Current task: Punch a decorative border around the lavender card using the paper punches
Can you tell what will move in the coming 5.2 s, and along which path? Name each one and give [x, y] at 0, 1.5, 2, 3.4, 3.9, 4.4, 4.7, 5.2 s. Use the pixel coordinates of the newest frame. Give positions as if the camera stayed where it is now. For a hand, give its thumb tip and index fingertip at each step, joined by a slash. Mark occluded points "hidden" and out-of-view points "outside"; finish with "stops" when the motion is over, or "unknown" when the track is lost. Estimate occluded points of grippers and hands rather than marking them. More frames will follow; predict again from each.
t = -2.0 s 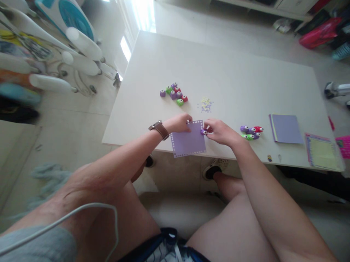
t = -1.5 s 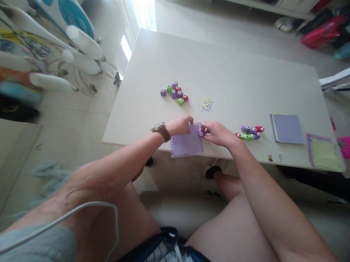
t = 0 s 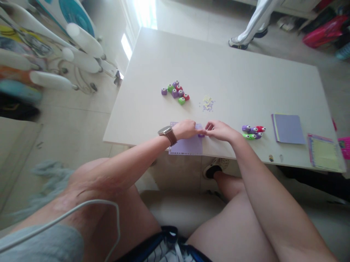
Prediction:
purple paper punch: [201, 135] [211, 132] [211, 134] hidden hidden hidden [240, 131] [240, 131]
green paper punch: [182, 100] [182, 100] [182, 100] [182, 100] [182, 100] [191, 109] [196, 114] [195, 113]
left hand: [205, 130]/[193, 132] [192, 133]/[191, 131] [192, 134]/[191, 132] [192, 134]/[192, 133] [190, 121]/[191, 118] [187, 117]/[195, 110] [187, 127]/[190, 119] [187, 130]/[188, 122]
right hand: [201, 133]/[205, 132] [212, 133]/[209, 132] [211, 136]/[206, 134] [235, 134]/[230, 135] [227, 125]/[226, 128] [220, 126]/[219, 127] [208, 127]/[201, 116] [203, 131]/[193, 115]

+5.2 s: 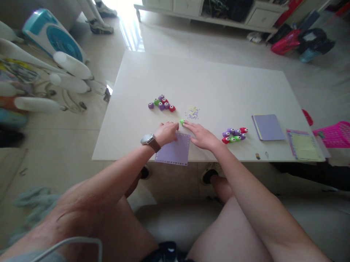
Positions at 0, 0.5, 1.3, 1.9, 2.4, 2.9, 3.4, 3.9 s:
green paper punch: [182, 122] [182, 122] [190, 130] [194, 139] [190, 139] stops
left hand: [176, 139]/[177, 131] [176, 138]/[178, 132] [174, 138]/[177, 136] [172, 134]/[177, 133] stops
right hand: [192, 138]/[181, 124] [191, 138]/[181, 125] [196, 134]/[186, 131] [197, 140]/[193, 139] stops

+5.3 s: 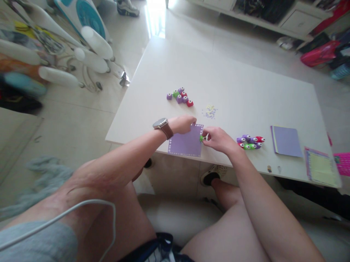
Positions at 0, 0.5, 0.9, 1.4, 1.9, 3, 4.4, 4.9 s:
left hand: [188, 128]/[194, 126] [188, 129]/[194, 127] [193, 140]/[192, 134] [192, 142]/[192, 137] [193, 143]/[192, 137] [202, 138]/[195, 135] [196, 149]/[194, 141] [198, 161]/[199, 148]

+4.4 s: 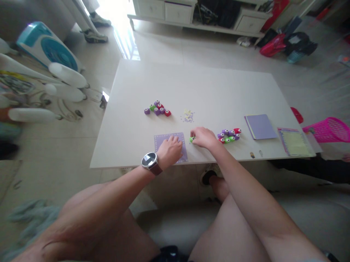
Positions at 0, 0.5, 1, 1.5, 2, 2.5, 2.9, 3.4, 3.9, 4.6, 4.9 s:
green paper punch: [192, 140] [193, 142] [195, 143] [195, 143] [207, 136] [214, 139] stops
purple paper punch: [147, 111] [147, 111] [147, 111] [147, 111] [147, 111] [147, 111] [148, 111] [151, 122] [158, 128] [170, 134] [180, 134]
left hand: [182, 154]/[179, 147] [187, 165]/[186, 152] [188, 166]/[187, 153] [187, 164]/[187, 152] [188, 164]/[184, 155] [154, 123]/[150, 112] [151, 123]/[149, 110] [151, 126]/[153, 124] [154, 129]/[160, 127] [166, 134]/[172, 132] [178, 135]/[180, 132]
right hand: [195, 140]/[191, 138] [196, 144]/[190, 140] [195, 136]/[191, 127] [198, 143]/[193, 143] [210, 138]/[205, 137] [194, 145]/[190, 139] [194, 145]/[191, 141] [193, 143]/[191, 140] [194, 143]/[191, 139] [188, 141]/[186, 137] [178, 139]/[177, 135]

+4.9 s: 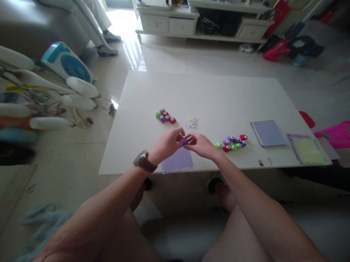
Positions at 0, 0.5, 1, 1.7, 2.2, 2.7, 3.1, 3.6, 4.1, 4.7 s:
purple paper punch: [185, 141] [191, 135] [197, 132] [194, 130] [194, 132] [193, 131] [198, 133] [196, 135] [196, 139] [195, 147]
left hand: [184, 142]/[185, 140] [195, 140]/[195, 131] [199, 131]/[200, 130] [196, 129]/[197, 127] [197, 130]/[196, 130] [195, 128]/[195, 128] [180, 143]/[181, 137] [176, 150]/[175, 140] [175, 152]/[175, 144] [173, 144]/[177, 141]
right hand: [183, 147]/[182, 142] [194, 134]/[193, 133] [199, 126]/[191, 130] [196, 130]/[196, 127] [195, 132]/[196, 129] [193, 132]/[195, 129] [195, 136]/[197, 129] [195, 138]/[193, 135] [196, 141]/[193, 139] [199, 148]/[195, 147]

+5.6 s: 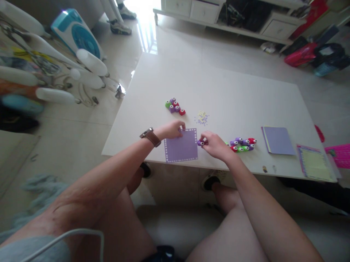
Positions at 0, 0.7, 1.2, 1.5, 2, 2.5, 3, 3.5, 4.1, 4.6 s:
purple paper punch: [201, 143] [199, 144] [196, 145] [194, 146] stops
left hand: [180, 135]/[185, 132] [181, 135]/[184, 131] [181, 135]/[184, 132] [179, 136]/[184, 132] [181, 139]/[184, 134] [184, 143]/[183, 142] [185, 146]/[183, 140] stops
right hand: [204, 144]/[200, 144] [203, 145]/[199, 144] [199, 146]/[196, 147] [196, 147]/[194, 148] stops

